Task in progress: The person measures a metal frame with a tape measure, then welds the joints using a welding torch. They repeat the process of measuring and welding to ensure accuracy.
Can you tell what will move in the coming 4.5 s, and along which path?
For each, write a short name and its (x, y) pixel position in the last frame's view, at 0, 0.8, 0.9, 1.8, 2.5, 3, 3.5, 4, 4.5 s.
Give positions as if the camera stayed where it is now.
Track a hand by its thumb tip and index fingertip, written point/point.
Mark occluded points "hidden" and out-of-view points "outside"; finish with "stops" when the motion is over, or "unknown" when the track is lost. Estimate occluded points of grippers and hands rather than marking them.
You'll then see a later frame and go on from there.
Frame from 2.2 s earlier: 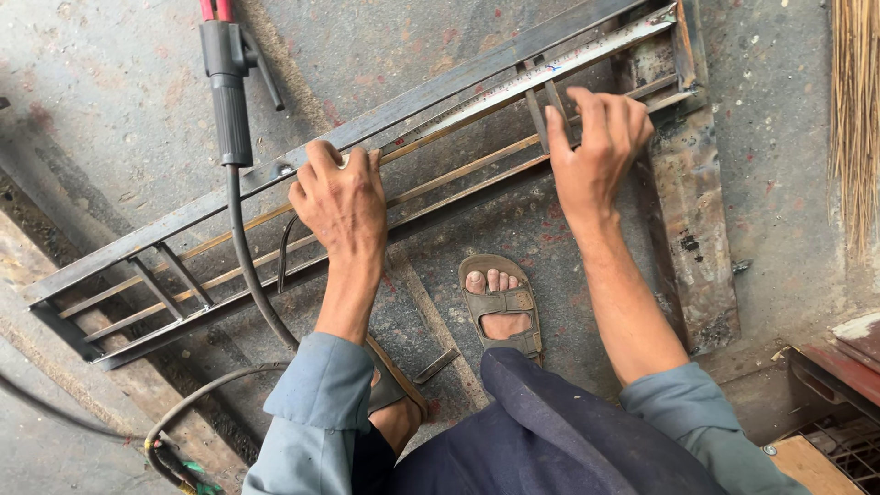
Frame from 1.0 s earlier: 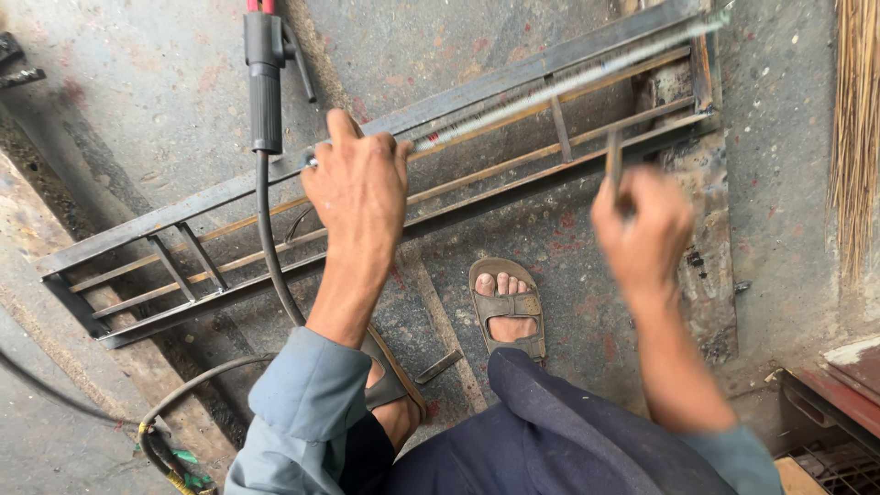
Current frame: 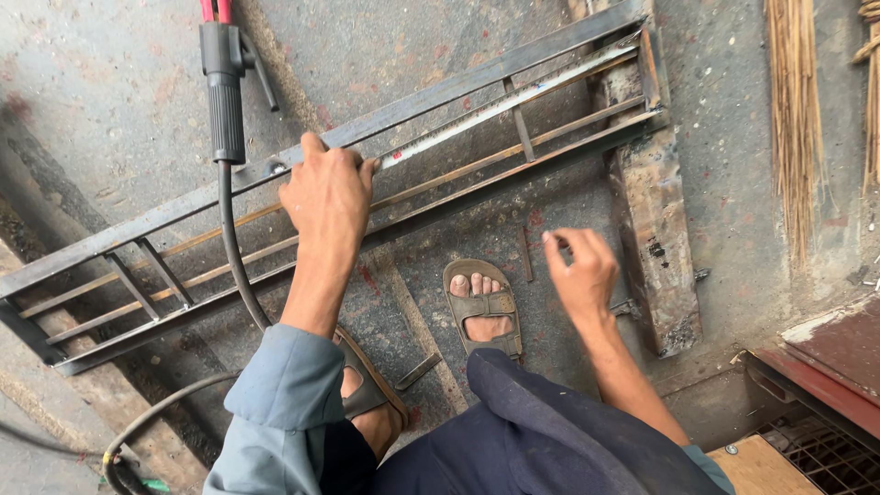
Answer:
white tape measure: (461, 125) (460, 124) (461, 122) (464, 121) (489, 120) (484, 128) (481, 133) (481, 134) (376, 118)
short metal bar: (525, 253) (525, 253) (525, 253) (525, 253) (525, 253) (525, 253) (525, 253) (567, 229) (488, 110)
short metal bar: (518, 120) (525, 120) (527, 119) (535, 119) (534, 126) (527, 103) stops
left hand: (375, 166)/(353, 172) (381, 154)/(362, 165) (381, 154)/(362, 165) (384, 153)/(364, 162) (391, 158)/(370, 167) (392, 162)/(372, 162) (394, 159)/(373, 164) (394, 160)/(374, 167) (293, 184)/(276, 180)
right hand: (549, 236)/(556, 233) (516, 135)/(534, 124) (518, 132)/(534, 122) (530, 124)/(540, 125) (529, 129)/(544, 132) (564, 161)/(593, 143) (528, 257)/(548, 247) (561, 245)/(569, 245) (491, 133)/(503, 133)

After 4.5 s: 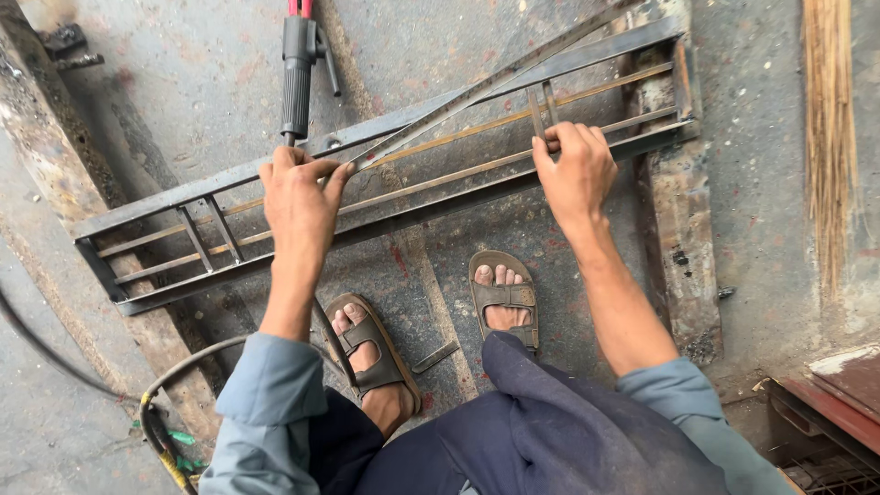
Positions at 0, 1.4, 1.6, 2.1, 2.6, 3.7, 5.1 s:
white tape measure: (433, 118) (424, 140) (424, 142) (455, 138) (450, 136) (427, 146) (429, 151)
short metal bar: (536, 117) (529, 116) (531, 118) (554, 118) (548, 108) (540, 127) (550, 136)
left hand: (354, 172)/(339, 167) (355, 171)/(339, 166) (357, 171)/(341, 167) (374, 169)/(355, 168) (373, 167)/(357, 167) (363, 172)/(348, 165) (364, 174)/(349, 163)
right hand: (537, 140)/(549, 140) (527, 132)/(547, 121) (530, 129)/(540, 125) (557, 139)/(556, 135) (559, 131)/(560, 125) (541, 157)/(556, 143) (542, 154)/(556, 141)

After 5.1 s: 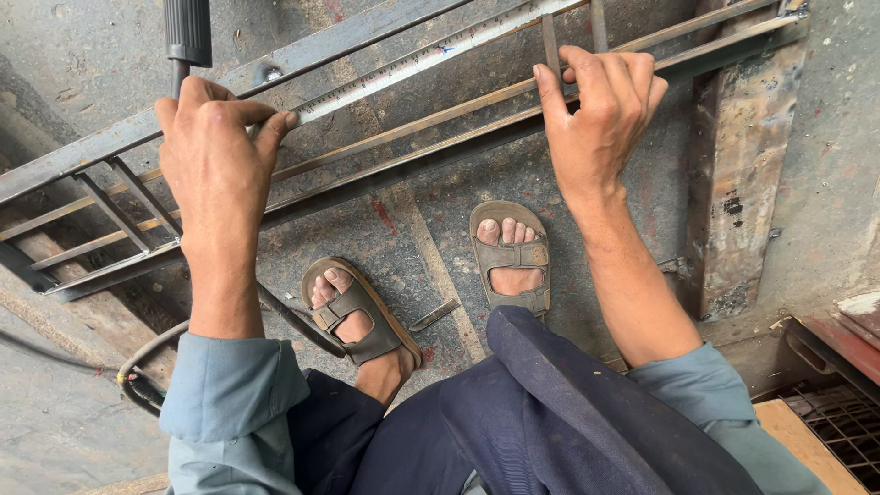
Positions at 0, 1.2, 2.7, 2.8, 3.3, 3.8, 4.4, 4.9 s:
short metal bar: (551, 47) (554, 61) (542, 54) (540, 56) (535, 58) stops
short metal bar: (598, 28) (598, 51) (585, 27) stops
right hand: (540, 75)/(560, 55) (589, 45)/(605, 24) (537, 81)/(558, 58) (532, 79)/(553, 55) (535, 72)/(547, 60) (535, 70)/(545, 61) (531, 65)/(545, 66) (530, 63)/(545, 71)

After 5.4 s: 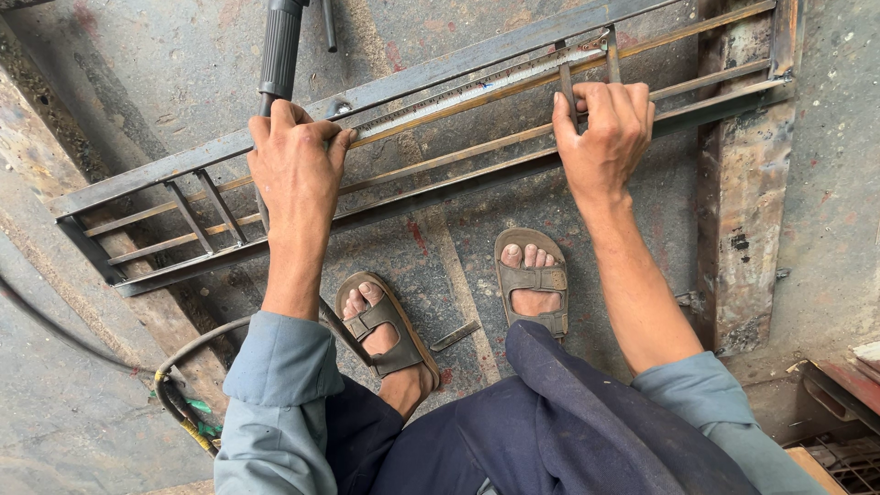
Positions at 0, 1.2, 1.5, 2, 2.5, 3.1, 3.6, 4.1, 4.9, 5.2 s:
white tape measure: (437, 109) (548, 207) (519, 233) (489, 232) (454, 231) stops
red and black welding torch: (283, 36) (283, 36) (283, 36) (283, 36) outside (850, 248) (736, 238) (674, 173) (646, 164) (644, 161)
short metal bar: (567, 89) (563, 75) stops
left hand: (353, 137)/(333, 132) (480, 222)/(474, 211) (525, 235)/(522, 224) (508, 211)/(501, 193) (320, 31)/(293, 51) (638, 191)/(612, 178) (558, 80)/(528, 85) (574, 82)/(524, 104) (576, 78)/(533, 99) (578, 79)/(534, 100)
right hand: (560, 97)/(577, 95) (803, 180)/(748, 162) (766, 182)/(718, 166) (701, 162)/(690, 154) (631, 157)/(614, 143) (806, 268)/(787, 216) (662, 256)/(745, 225) (618, 209)/(688, 166) (597, 197)/(666, 148) (598, 194)/(664, 146)

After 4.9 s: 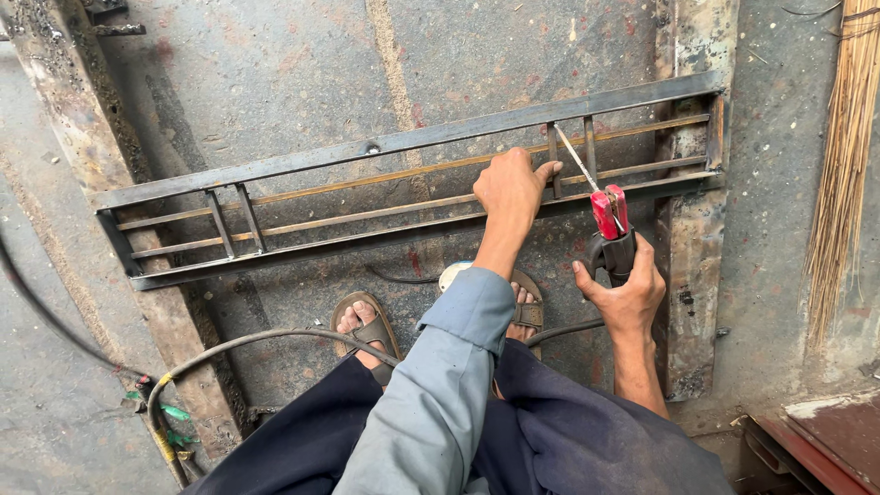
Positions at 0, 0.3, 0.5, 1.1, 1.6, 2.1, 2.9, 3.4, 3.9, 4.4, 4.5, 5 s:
red and black welding torch: (616, 237) (615, 234) (613, 232) (613, 230) (610, 229) (612, 226) (597, 230) (595, 231) (590, 236) (612, 235) stops

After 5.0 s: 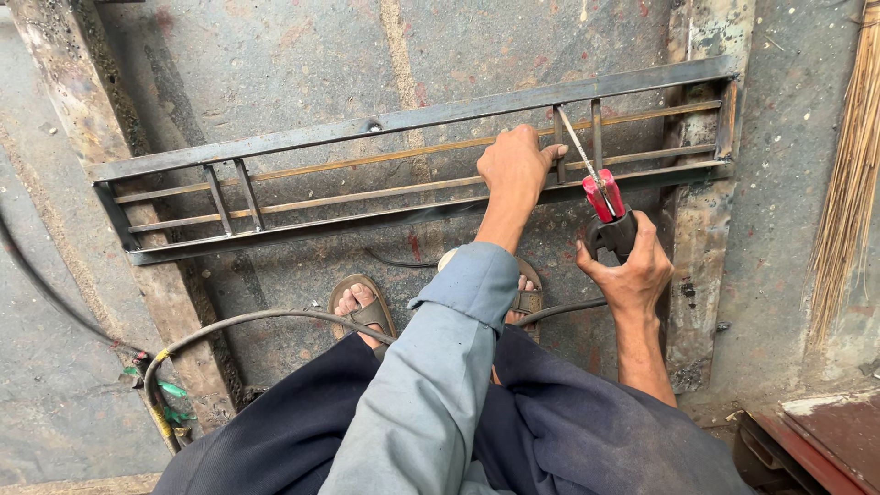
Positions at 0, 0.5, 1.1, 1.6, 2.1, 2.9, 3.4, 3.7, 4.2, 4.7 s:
red and black welding torch: (612, 219) (614, 220) (612, 218) (613, 217) (619, 214) (729, 243) (722, 262) (713, 252) (708, 245) (693, 251)
short metal bar: (558, 142) (560, 140) (561, 139) (565, 139) (561, 140) (555, 142) (545, 130) stops
left hand: (566, 152)/(532, 154) (555, 142)/(537, 132) (557, 152)/(531, 149) (571, 144)/(539, 137) (559, 153)/(536, 142) (565, 147)/(532, 147) (600, 139)/(575, 165) (601, 128)/(578, 153) (589, 135)/(579, 151) (597, 161)/(559, 180)
right hand: (578, 242)/(634, 211) (579, 242)/(635, 211) (578, 240)/(634, 210) (580, 240)/(634, 209) (581, 245)/(629, 200) (683, 254)/(732, 241) (686, 269)/(730, 256) (674, 268)/(724, 249) (666, 265)/(717, 245) (653, 273)/(708, 248)

